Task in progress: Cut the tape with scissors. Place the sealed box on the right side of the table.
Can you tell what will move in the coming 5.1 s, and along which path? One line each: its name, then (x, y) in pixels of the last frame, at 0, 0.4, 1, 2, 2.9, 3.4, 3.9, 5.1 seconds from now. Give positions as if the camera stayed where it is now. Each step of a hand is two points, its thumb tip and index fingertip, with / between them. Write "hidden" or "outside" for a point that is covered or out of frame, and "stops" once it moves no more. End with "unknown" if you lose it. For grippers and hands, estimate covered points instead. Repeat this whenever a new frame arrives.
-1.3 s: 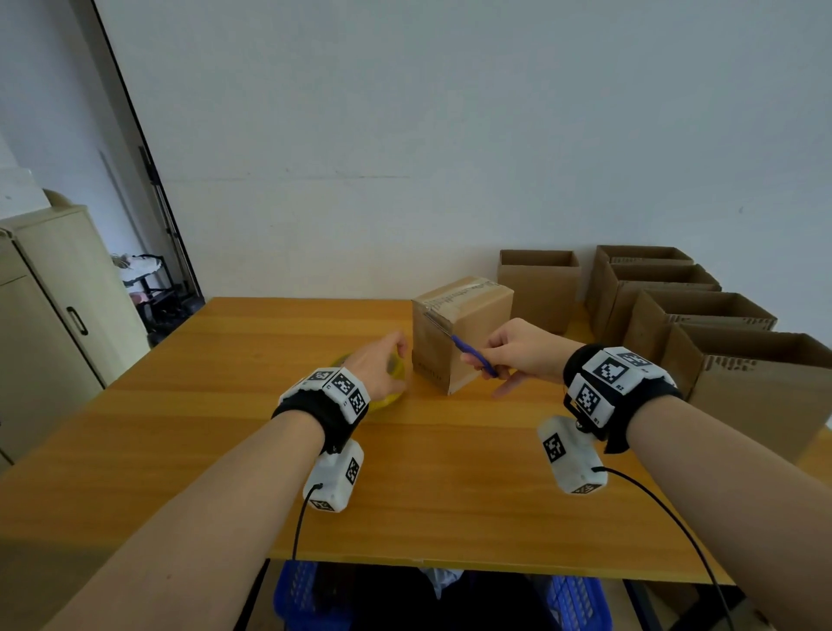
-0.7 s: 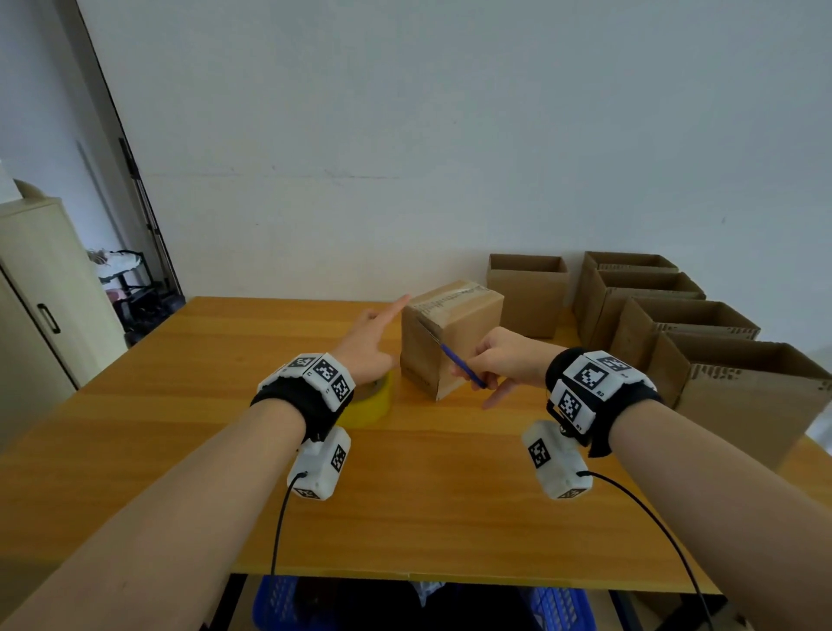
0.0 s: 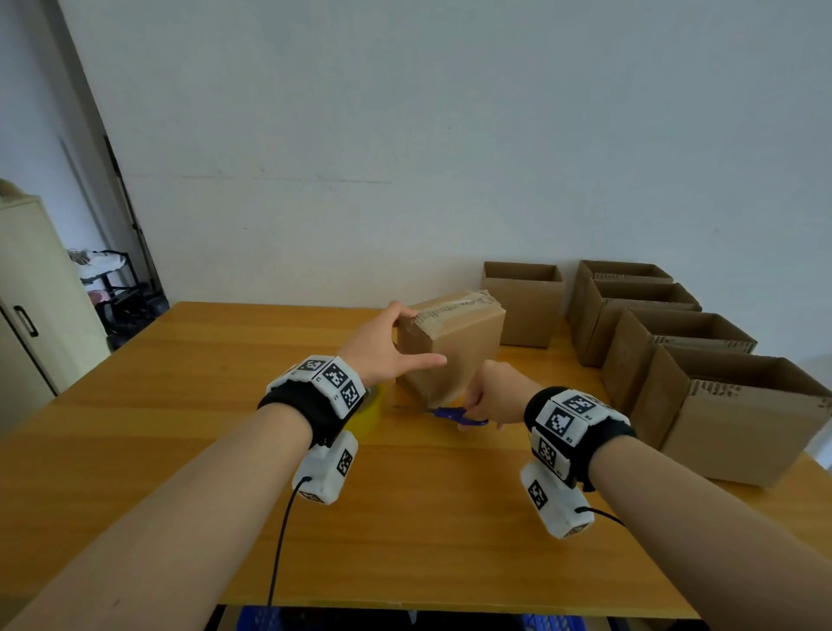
blue-handled scissors: (451, 415) (450, 432) stops
left hand: (444, 357)/(418, 315) (419, 350)/(413, 307) (437, 322)/(431, 293) (434, 325)/(400, 294) (441, 334)/(437, 299) (444, 334)/(439, 296) (431, 311)/(403, 297) (411, 316)/(421, 319)
right hand: (459, 423)/(469, 420) (475, 433)/(471, 425) (449, 313)/(444, 295) (464, 325)/(466, 315) (448, 325)/(445, 300) (446, 334)/(451, 296) (456, 335)/(489, 300) (498, 324)/(498, 321)

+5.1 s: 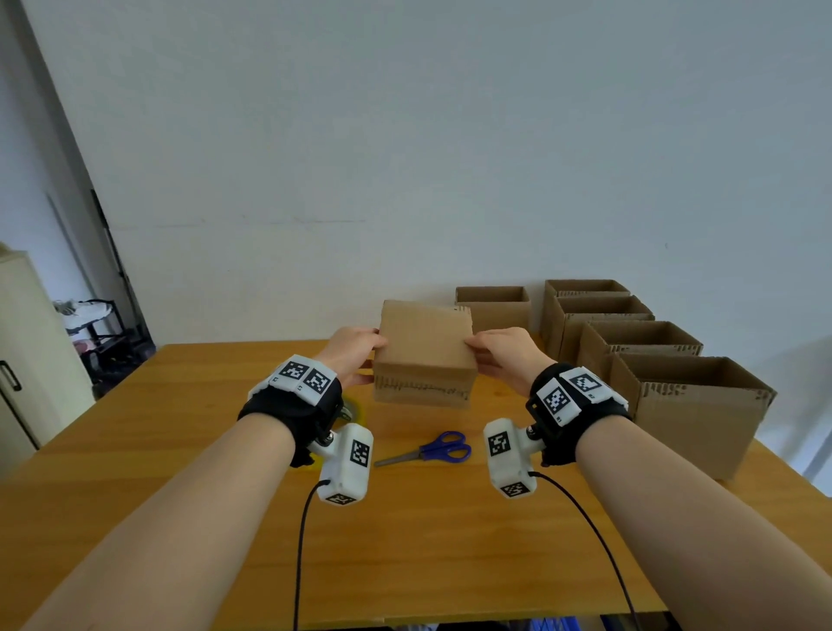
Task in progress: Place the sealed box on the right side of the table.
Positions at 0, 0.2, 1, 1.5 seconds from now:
small taped cardboard box: (425, 353) (442, 350) (492, 356) (502, 356)
left hand: (386, 342)/(396, 344) (399, 345)/(402, 337) (449, 352)/(453, 344) (449, 361)/(454, 349)
right hand: (468, 344)/(469, 342) (487, 362)/(485, 330) (526, 371)/(542, 334) (534, 370)/(547, 331)

